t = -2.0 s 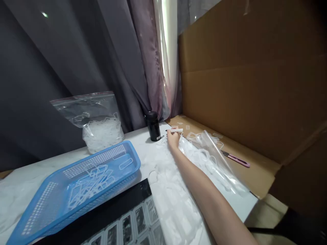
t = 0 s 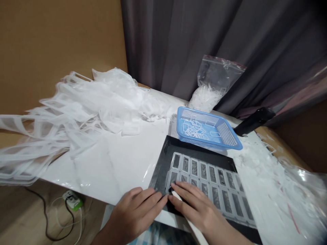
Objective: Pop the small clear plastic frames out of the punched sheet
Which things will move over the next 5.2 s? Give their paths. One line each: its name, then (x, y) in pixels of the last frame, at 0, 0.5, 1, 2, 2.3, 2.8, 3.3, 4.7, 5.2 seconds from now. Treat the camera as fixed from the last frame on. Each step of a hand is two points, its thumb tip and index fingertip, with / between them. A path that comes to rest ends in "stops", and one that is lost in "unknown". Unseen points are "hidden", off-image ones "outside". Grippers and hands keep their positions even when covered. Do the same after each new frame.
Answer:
flat white stick tool: (189, 219) (223, 181) (203, 176) (203, 188) (202, 190) (213, 182) (225, 163) (211, 175) (226, 174)
translucent punched plastic sheet: (208, 189) (203, 185) (204, 185) (206, 186) (206, 187) (202, 183) stops
small clear plastic frame: (173, 180) (182, 166) (190, 153) stops
small clear plastic frame: hidden hidden hidden hidden hidden (185, 157) (203, 155) (200, 154) (200, 154)
small clear plastic frame: hidden hidden hidden hidden hidden hidden hidden (188, 164) (198, 156)
left hand: (157, 203)/(167, 198) (152, 201)/(169, 198) (164, 212)/(175, 181) (176, 227)/(175, 182) (187, 235)/(176, 178) (184, 229)/(178, 176) (184, 222)/(179, 173) (191, 231)/(186, 182) (191, 229)/(188, 181)
right hand: (183, 208)/(169, 195) (207, 156)/(200, 149) (186, 173)/(178, 169) (184, 178)/(173, 170) (183, 179)/(174, 171) (197, 163)/(189, 154) (216, 155)/(211, 153) (194, 174)/(187, 174) (210, 161)/(203, 153)

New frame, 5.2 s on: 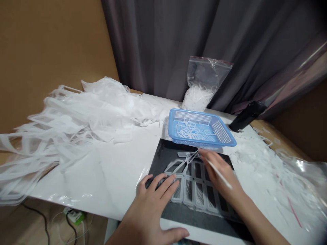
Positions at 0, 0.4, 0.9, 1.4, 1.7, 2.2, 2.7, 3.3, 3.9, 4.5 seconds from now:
flat white stick tool: (218, 174) (234, 155) (228, 159) (202, 185) (201, 187) (207, 221) (220, 206) (221, 154) (208, 162) (207, 206)
small clear plastic frame: (191, 157) (206, 152) (201, 155) stops
small clear plastic frame: hidden hidden hidden hidden hidden (177, 187) (185, 177) (197, 156) (209, 154) (209, 154)
left hand: (185, 235)/(181, 184) (180, 231)/(180, 194) unknown
right hand: (202, 161)/(194, 153) (213, 151)/(208, 151) (207, 155)/(200, 156) (183, 191)/(179, 200) (182, 194)/(176, 199) (182, 204)/(171, 206) (195, 182)/(188, 175) (203, 155)/(200, 161) (194, 163)/(190, 173) (192, 184)/(184, 178)

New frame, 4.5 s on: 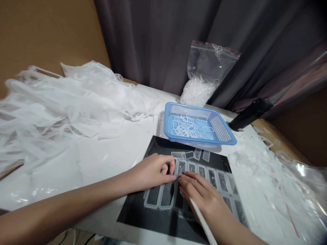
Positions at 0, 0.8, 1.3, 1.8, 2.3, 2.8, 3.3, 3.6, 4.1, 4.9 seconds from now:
flat white stick tool: (201, 219) (213, 181) (209, 212) (231, 179) (219, 172) (210, 195) (207, 234) outside (236, 213) (220, 169)
left hand: (176, 179)/(169, 175) (172, 181)/(174, 180) (172, 182)/(170, 182) (174, 183)/(173, 183) (173, 192)/(171, 194) (167, 212)/(172, 215) (167, 213)/(171, 217) (166, 212)/(169, 216) (166, 213)/(172, 215) (176, 206)/(189, 182)
right hand: (185, 191)/(176, 183) (192, 177)/(184, 181) (185, 188)/(176, 182) (212, 162)/(205, 153) (198, 174)/(194, 182) (186, 200)/(184, 210) (184, 214)/(176, 216) (183, 217)/(176, 211) (205, 181)/(196, 171) (199, 171)/(197, 179)

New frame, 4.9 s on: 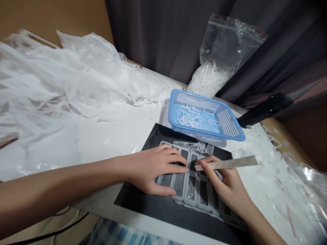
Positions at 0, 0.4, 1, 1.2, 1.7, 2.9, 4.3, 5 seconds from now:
flat white stick tool: (227, 164) (226, 166) (219, 203) (232, 181) (249, 157) (197, 242) (228, 166) (228, 211)
left hand: (175, 196)/(191, 174) (174, 194)/(190, 173) (175, 194)/(187, 176) (174, 194)/(188, 177) (175, 196)/(185, 187) (168, 210)/(177, 208) (173, 216)/(194, 189) (172, 216)/(193, 188)
right hand: (203, 164)/(199, 172) (202, 166)/(197, 173) (198, 172)/(194, 169) (210, 161)/(206, 157) (219, 154)/(215, 158) (190, 210)/(186, 212) (205, 168)/(205, 183) (198, 180)/(198, 185)

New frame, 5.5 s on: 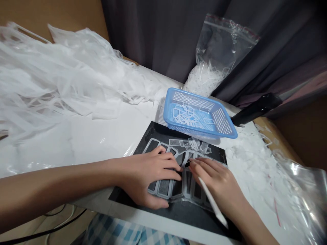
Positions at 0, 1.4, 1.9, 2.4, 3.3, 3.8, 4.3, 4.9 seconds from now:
flat white stick tool: (212, 201) (210, 181) (211, 186) (209, 226) (237, 197) (247, 162) (216, 166) (249, 173)
left hand: (166, 209)/(182, 182) (162, 208)/(170, 204) (162, 206)/(169, 204) (161, 207)/(168, 203) (163, 207)/(173, 202) (163, 206)/(166, 202) (173, 193)/(183, 186) (171, 193)/(183, 183)
right hand: (196, 168)/(191, 167) (187, 187)/(188, 202) (188, 190)/(188, 205) (185, 200)/(184, 211) (198, 172)/(189, 168) (212, 156)/(207, 159) (192, 168)/(190, 176) (214, 155)/(203, 147)

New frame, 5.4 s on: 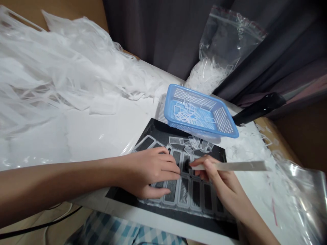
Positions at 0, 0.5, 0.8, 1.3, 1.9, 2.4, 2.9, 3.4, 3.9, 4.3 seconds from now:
flat white stick tool: (230, 166) (218, 166) (218, 166) (216, 209) (249, 169) (263, 174) (210, 185) (213, 193) (218, 206) (223, 218)
left hand: (171, 191)/(183, 182) (169, 193)/(183, 184) (170, 193)/(184, 184) (169, 192)/(178, 185) (168, 193)/(183, 183) (169, 195)/(181, 188) (162, 207)/(169, 204) (161, 205)/(170, 205) (160, 207)/(165, 208) (159, 208)/(167, 210)
right hand: (205, 162)/(192, 167) (194, 168)/(189, 176) (194, 168)/(189, 177) (186, 179)/(180, 175) (218, 152)/(214, 147) (224, 153)/(216, 149) (186, 191)/(187, 204) (185, 199)/(186, 209) (181, 219)/(174, 218) (201, 173)/(199, 180)

